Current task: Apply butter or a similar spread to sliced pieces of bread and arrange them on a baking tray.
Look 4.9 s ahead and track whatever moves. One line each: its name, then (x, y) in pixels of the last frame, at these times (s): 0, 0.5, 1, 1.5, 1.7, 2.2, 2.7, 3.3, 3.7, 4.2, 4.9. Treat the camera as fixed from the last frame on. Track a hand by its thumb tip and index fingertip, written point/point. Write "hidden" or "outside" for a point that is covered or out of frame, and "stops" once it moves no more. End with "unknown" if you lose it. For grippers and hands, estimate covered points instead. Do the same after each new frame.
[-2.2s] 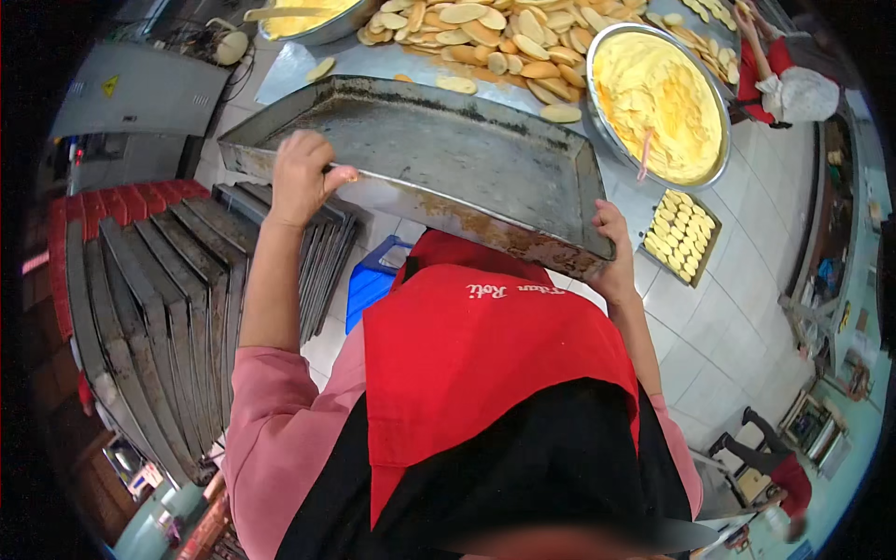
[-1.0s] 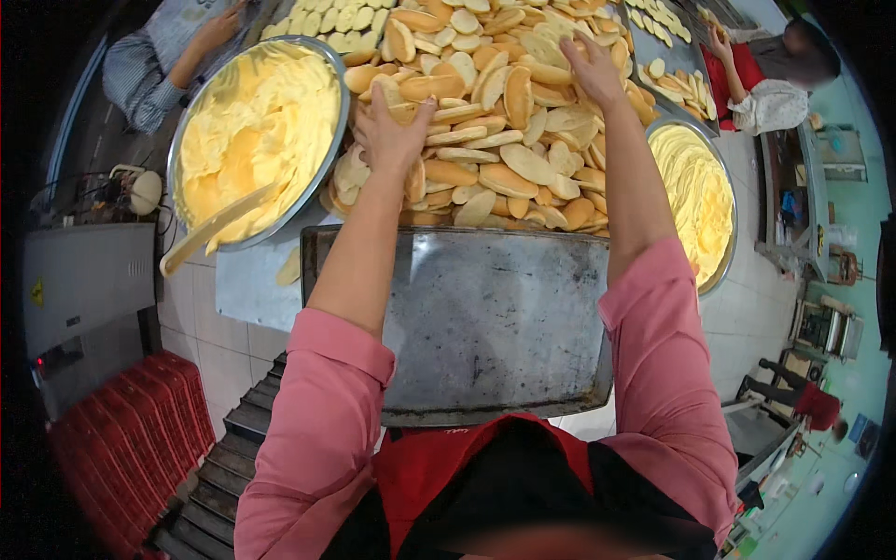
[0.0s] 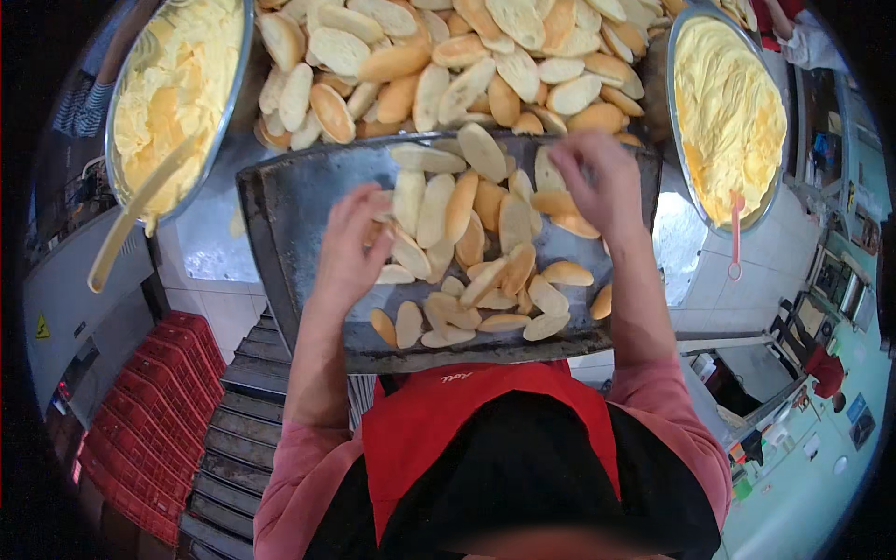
bunch of bread slices: (476, 238) (476, 238) (476, 238) (476, 238) (476, 238) (476, 238) (476, 238) (462, 259) (419, 252) (410, 290) (410, 290)
oval bread slice: hidden hidden hidden hidden hidden hidden hidden hidden hidden (369, 246) (523, 270)
left hand: (390, 236)/(391, 207) (405, 256)/(396, 235) (377, 318)/(366, 309) (444, 290)/(444, 272) (513, 284)/(516, 267) (569, 302)/(571, 260) (543, 288)/(549, 249) (533, 308)/(552, 297) (412, 257)/(417, 241) (355, 249)/(378, 223) (472, 277)/(465, 252)
right hand: (551, 162)/(562, 148) (583, 164)/(598, 111) (590, 329)/(601, 323) (584, 280)/(604, 259) (578, 252)/(602, 221) (577, 305)/(572, 277) (567, 293)/(571, 271) (587, 298)/(589, 281) (454, 273)/(451, 238) (440, 257)/(442, 222) (545, 290)/(550, 287)

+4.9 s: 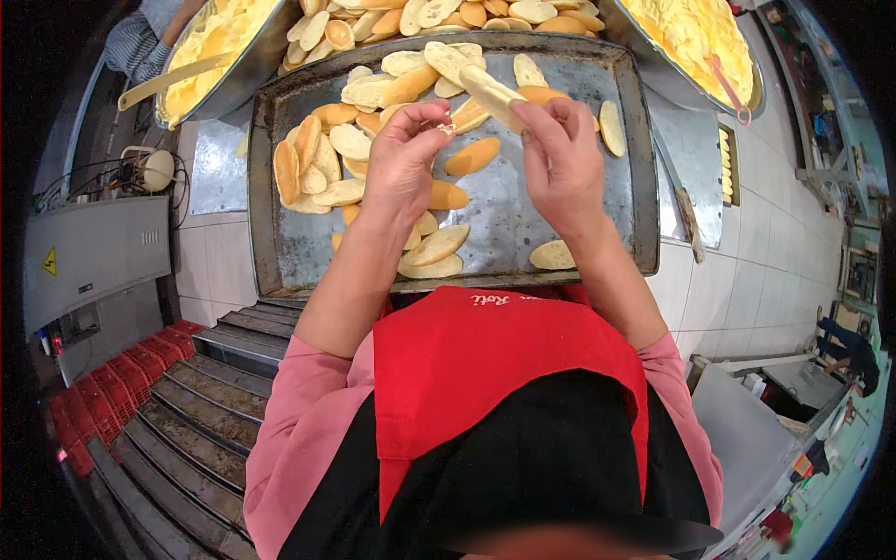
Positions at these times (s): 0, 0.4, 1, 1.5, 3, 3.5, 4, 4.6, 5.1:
pink spatula: (728, 87) (728, 87) (728, 87) (728, 87) (757, 68) (610, 132) (616, 148) (585, 164) (595, 141)
oval bread slice: (493, 95) (667, 145) (650, 175) (546, 168) (508, 162) (537, 106) (516, 105) (506, 84) (472, 61)
left hand: (446, 135)/(437, 107) (611, 138)/(618, 120) (498, 186)/(510, 173) (554, 192)/(562, 160) (525, 157)/(525, 129) (523, 78)/(548, 75) (491, 79)/(521, 74) (506, 86)/(508, 44) (478, 71)/(439, 23)
right hand: (529, 134)/(526, 107) (675, 174)/(694, 158) (663, 203)/(680, 185) (599, 193)/(608, 171) (768, 91)/(756, 83) (637, 174)/(623, 158) (658, 202)/(653, 177) (639, 206)/(623, 180) (617, 193)/(619, 167)

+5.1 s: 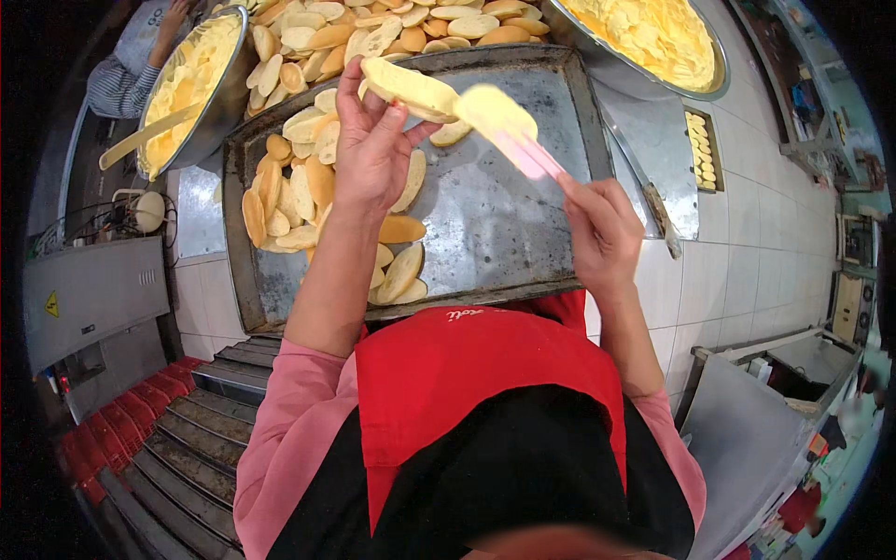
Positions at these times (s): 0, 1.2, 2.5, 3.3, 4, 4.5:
pink spatula: (532, 154) (673, 224) (475, 184) (485, 225) (492, 159) (521, 159)
oval bread slice: (410, 90) (562, 263) stops
oval bread slice: (410, 179) (410, 179) (420, 153) (407, 152) (414, 139) (432, 131)
left hand: (404, 103)/(366, 61) (514, 226)/(520, 208) (396, 146)/(424, 127) (397, 159)/(402, 119) (416, 163)/(381, 118) (434, 155)/(393, 116)
right hand: (565, 203)/(559, 177) (678, 273)/(678, 251) (528, 216)/(517, 195) (546, 233)/(523, 217) (518, 206)/(508, 181) (554, 201)/(546, 179)

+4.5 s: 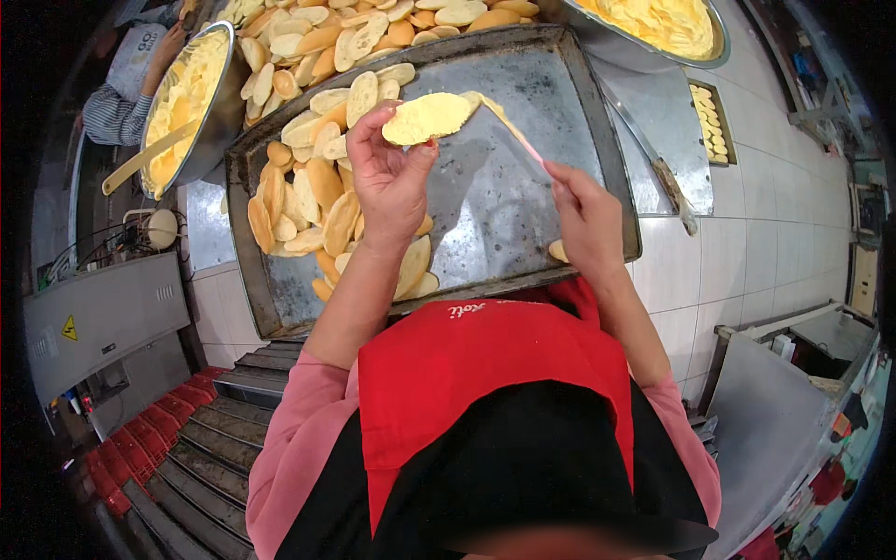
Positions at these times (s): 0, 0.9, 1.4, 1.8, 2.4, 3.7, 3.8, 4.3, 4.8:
pink spatula: (521, 139) (658, 178) (673, 146) (701, 6) outside (497, 129) (501, 118) (497, 192) (486, 140)
oval bread slice: (427, 118) (587, 213) (575, 216) stops
oval bread slice: hidden hidden hidden (385, 214) (402, 179) (410, 162) (409, 158) (387, 141) (363, 120)
left hand: (432, 142)/(385, 106) (561, 221)/(561, 201) (387, 219)/(388, 190) (365, 224)/(370, 207) (379, 168)/(409, 157) (411, 130)/(435, 106) (410, 134)/(435, 108) (400, 134)/(405, 99) (382, 127)/(347, 96)
right hand: (560, 180)/(550, 158) (668, 232)/(665, 209) (689, 193)/(682, 174) (728, 34)/(720, 28) outside (560, 170)/(534, 150) (560, 164)/(535, 143) (566, 207)/(543, 192) (538, 190)/(519, 166)

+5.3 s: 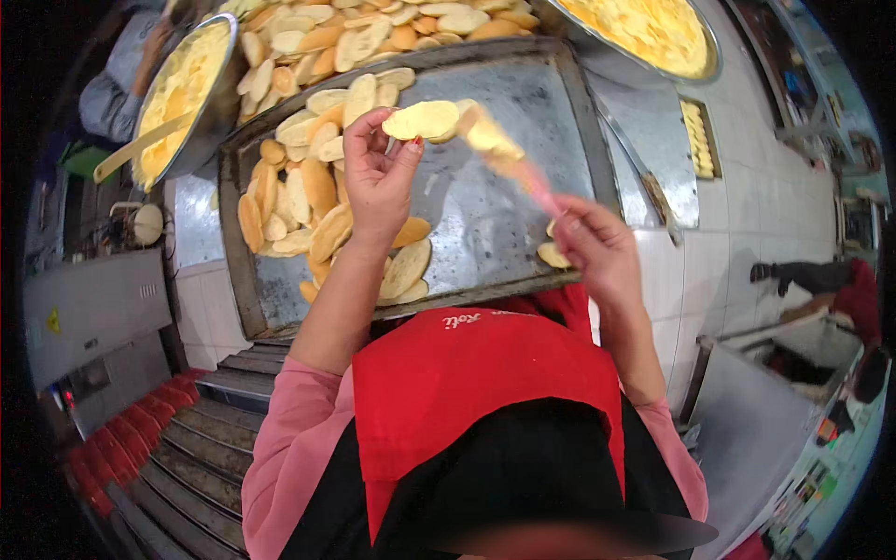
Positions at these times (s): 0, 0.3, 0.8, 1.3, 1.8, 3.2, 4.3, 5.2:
pink spatula: (521, 169) (651, 172) (645, 175) (567, 127) (512, 137) (498, 186) (524, 164) (663, 189)
oval bread slice: (421, 120) (542, 184) (571, 191) stops
oval bread slice: (447, 118) (447, 118) (460, 109) (515, 171) (464, 159) (388, 113) (434, 107) (555, 165)
left hand: (426, 145)/(394, 111) (521, 190)/(517, 166) (470, 124)/(467, 108) (500, 171)/(491, 157) (448, 150)/(470, 135) (379, 132)/(353, 85) (432, 135)/(390, 99) (420, 145)/(425, 125)
right hand: (568, 215)/(554, 195) (663, 228)/(656, 200) (659, 231)/(653, 206) (546, 174)/(552, 155) (526, 190)/(525, 163) (545, 215)/(527, 193) (548, 214)/(539, 188) (676, 242)/(673, 220)

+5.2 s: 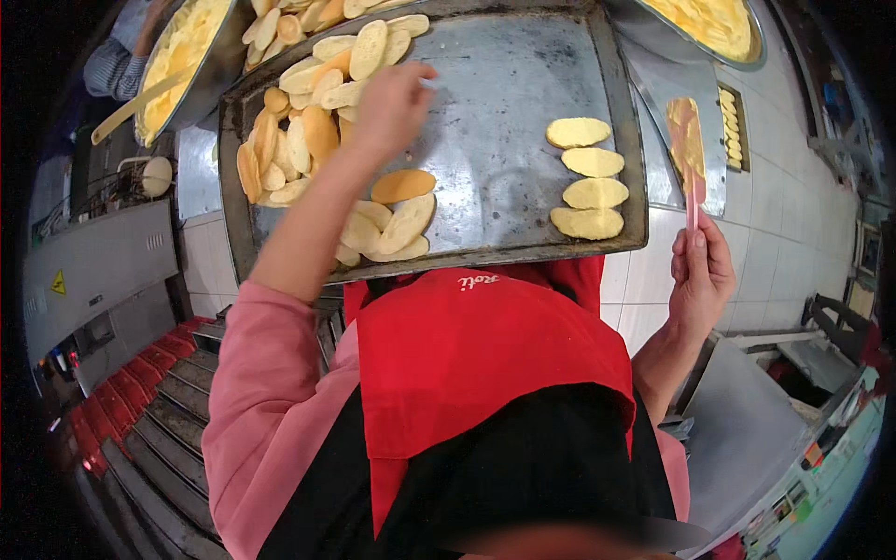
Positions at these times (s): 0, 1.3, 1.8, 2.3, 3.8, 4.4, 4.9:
pink spatula: (690, 175) (771, 31) (544, 106) (543, 93) (530, 109) (520, 113) (562, 155)
oval bread slice: hidden (430, 112) (495, 91) (467, 117) (440, 72) (457, 78) (472, 60)
left hand: (432, 99)/(439, 79) (420, 130)/(432, 111) (465, 68)/(494, 62) (440, 88)/(467, 69) (439, 97)/(391, 44) (444, 98)/(406, 47) (455, 93)/(415, 61)
right hand: (697, 234)/(697, 210) (786, 51)/(773, 40) (579, 171)/(574, 143) (594, 156)/(572, 123) (569, 171)/(559, 135) (570, 176)/(553, 140) (598, 205)/(585, 182)

